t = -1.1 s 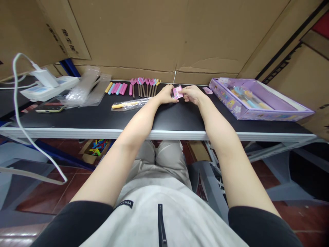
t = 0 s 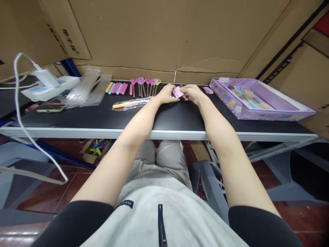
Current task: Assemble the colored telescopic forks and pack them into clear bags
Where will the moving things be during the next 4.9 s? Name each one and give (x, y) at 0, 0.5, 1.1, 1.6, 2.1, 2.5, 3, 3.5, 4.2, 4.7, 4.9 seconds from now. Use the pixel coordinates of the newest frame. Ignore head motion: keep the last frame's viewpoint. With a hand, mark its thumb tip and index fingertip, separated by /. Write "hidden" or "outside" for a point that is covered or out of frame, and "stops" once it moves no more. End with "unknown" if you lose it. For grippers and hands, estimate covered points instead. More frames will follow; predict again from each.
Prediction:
clear bag with yellow fork: (142, 102) (142, 102) (142, 102) (142, 102) (150, 103) (150, 103) (157, 100) (170, 85) (169, 88) (169, 87) (174, 87)
pink label card: (178, 92) (176, 92) (176, 94) (177, 94) (179, 95) (178, 95) (182, 90) (198, 78) (200, 78) (200, 77) (204, 76)
left hand: (177, 101)/(177, 92) (176, 100)/(178, 91) (177, 101)/(178, 90) (156, 88)/(155, 85) (141, 104)/(132, 101) (136, 106)/(131, 103) (143, 106)/(141, 103) (160, 91)/(156, 90) (151, 63)/(156, 81) (153, 68)/(155, 85) (161, 83)/(159, 90)
right hand: (177, 91)/(180, 91) (176, 92)/(179, 91) (176, 95)/(178, 93) (179, 93)/(180, 90) (180, 83)/(179, 89) (180, 95)/(179, 92) (184, 91)/(184, 87) (200, 70)/(196, 71) (191, 79)/(191, 78) (190, 77)/(190, 78) (194, 73)/(193, 75)

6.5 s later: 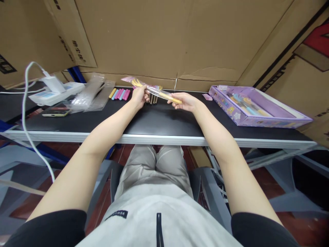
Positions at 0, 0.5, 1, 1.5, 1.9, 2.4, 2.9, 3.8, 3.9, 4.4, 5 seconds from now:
clear bag with yellow fork: (156, 92) (154, 90) (153, 90) (175, 80) (258, 88) (258, 100) (257, 102) (254, 105) stops
pink label card: (127, 80) (124, 80) (124, 79) (156, 77) (235, 81) hidden hidden hidden hidden hidden hidden
left hand: (147, 85)/(145, 88) (145, 81)/(143, 88) (148, 87)/(149, 89) (153, 86)/(154, 91) (156, 91)/(157, 95) (160, 93)/(158, 96) (158, 100)/(158, 103) (139, 94)/(142, 94) (138, 94)/(141, 95) (143, 98)/(147, 97) unknown
right hand: (168, 95)/(166, 97) (169, 91)/(169, 95) (164, 99)/(165, 91) (188, 83)/(188, 79) (272, 94)/(280, 87) (271, 109)/(275, 103) (232, 79)/(239, 84) (157, 102)/(152, 92) (157, 102)/(152, 93) (159, 104)/(150, 101) (162, 103)/(153, 100)

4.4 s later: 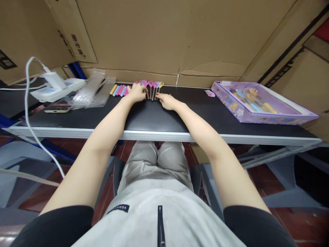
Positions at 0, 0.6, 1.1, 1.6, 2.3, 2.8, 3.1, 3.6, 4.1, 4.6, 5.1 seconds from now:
yellow fork handle: (114, 89) (115, 88) (116, 87) (116, 87) (156, 87) (158, 93) (157, 93) (155, 92) (154, 92) (151, 93) (149, 92)
yellow fork head with telescopic shaft: (161, 85) (161, 85) (161, 86) (163, 86) (166, 86) (169, 87) (170, 87) (176, 88) (180, 90) (190, 94) (195, 98)
right hand: (161, 100)/(152, 97) (164, 100)/(155, 96) (163, 99)/(156, 97) (164, 99)/(158, 99) (163, 100)/(155, 99) (164, 99)/(158, 100) (165, 99)/(159, 99) (166, 97)/(160, 97) (166, 98)/(162, 97) (173, 97)/(170, 95) (176, 97)/(173, 98)

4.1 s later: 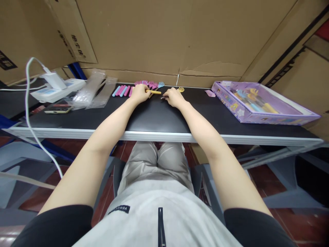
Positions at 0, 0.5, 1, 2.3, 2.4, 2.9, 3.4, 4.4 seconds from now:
yellow fork handle: (154, 92) (151, 93) (149, 92) (140, 87) (140, 88) (141, 87) (148, 87) (148, 87)
yellow fork head with telescopic shaft: (180, 90) (190, 94) (195, 99) (188, 95) stops
left hand: (149, 92)/(149, 93) (145, 93)/(146, 92) (143, 93)/(144, 92) (133, 81)/(137, 84) (133, 81)/(137, 84) (133, 80)/(137, 84) (142, 80)/(144, 85) (138, 80)/(140, 84)
right hand: (166, 98)/(162, 97) (173, 98)/(170, 95) (177, 97)/(173, 98) (165, 93)/(163, 93) stops

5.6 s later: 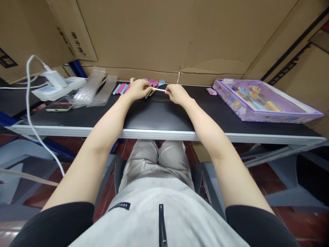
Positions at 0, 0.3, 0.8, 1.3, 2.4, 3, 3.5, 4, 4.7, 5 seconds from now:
yellow fork handle: (151, 89) (152, 90) (153, 91) (157, 95) (166, 103) (165, 101) (165, 101) (162, 102) (162, 94) (162, 94)
yellow fork head with telescopic shaft: (185, 95) (183, 94) (181, 93) (176, 86) (166, 87) (165, 87) (165, 87) (167, 87) (175, 85) (174, 84)
left hand: (151, 89)/(149, 91) (154, 92)/(152, 95) (154, 94)/(155, 94) (158, 96)/(158, 97) (165, 93)/(164, 92) (160, 98)/(162, 99) (161, 97)/(162, 99) (163, 98)/(162, 99) (162, 97)/(160, 95) (161, 96)/(161, 95)
right hand: (165, 92)/(164, 94) (164, 92)/(163, 94) (165, 93)/(163, 94) (167, 90)/(165, 89) (171, 98)/(168, 97) (170, 98)/(167, 94) (170, 99)/(167, 95) (165, 102)/(162, 98) (167, 100)/(165, 89) (167, 100)/(163, 87)

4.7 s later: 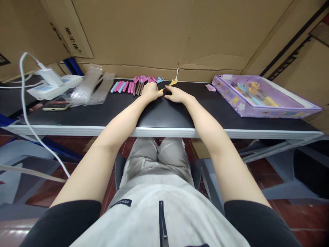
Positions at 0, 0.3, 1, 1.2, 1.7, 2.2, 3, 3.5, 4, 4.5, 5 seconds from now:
yellow fork handle: (160, 91) (160, 91) (157, 90) (158, 90) (160, 90) (160, 89) (159, 85) (160, 83) (156, 84) stops
yellow fork head with telescopic shaft: (174, 82) (173, 80) (176, 80) (177, 80) (183, 77) (183, 77) (185, 73) (187, 70) (201, 70) (206, 72) (202, 75)
left hand: (160, 94)/(158, 92) (160, 93)/(160, 92) (158, 91)/(160, 89) (159, 91)/(161, 90) (162, 91)/(163, 90) (163, 90)/(162, 89) (161, 87)/(162, 86) (163, 85)/(163, 84) (158, 85)/(158, 85) (157, 86)/(157, 87) (155, 84)/(154, 85)
right hand: (166, 97)/(163, 86) (166, 97)/(162, 84) (170, 84)/(168, 83) (173, 83)/(171, 83) (174, 73)/(175, 80) (173, 76)/(174, 81) (174, 67)/(174, 76) (176, 68)/(175, 75) (190, 66)/(187, 73) (197, 68)/(193, 74) (194, 75)/(195, 77)

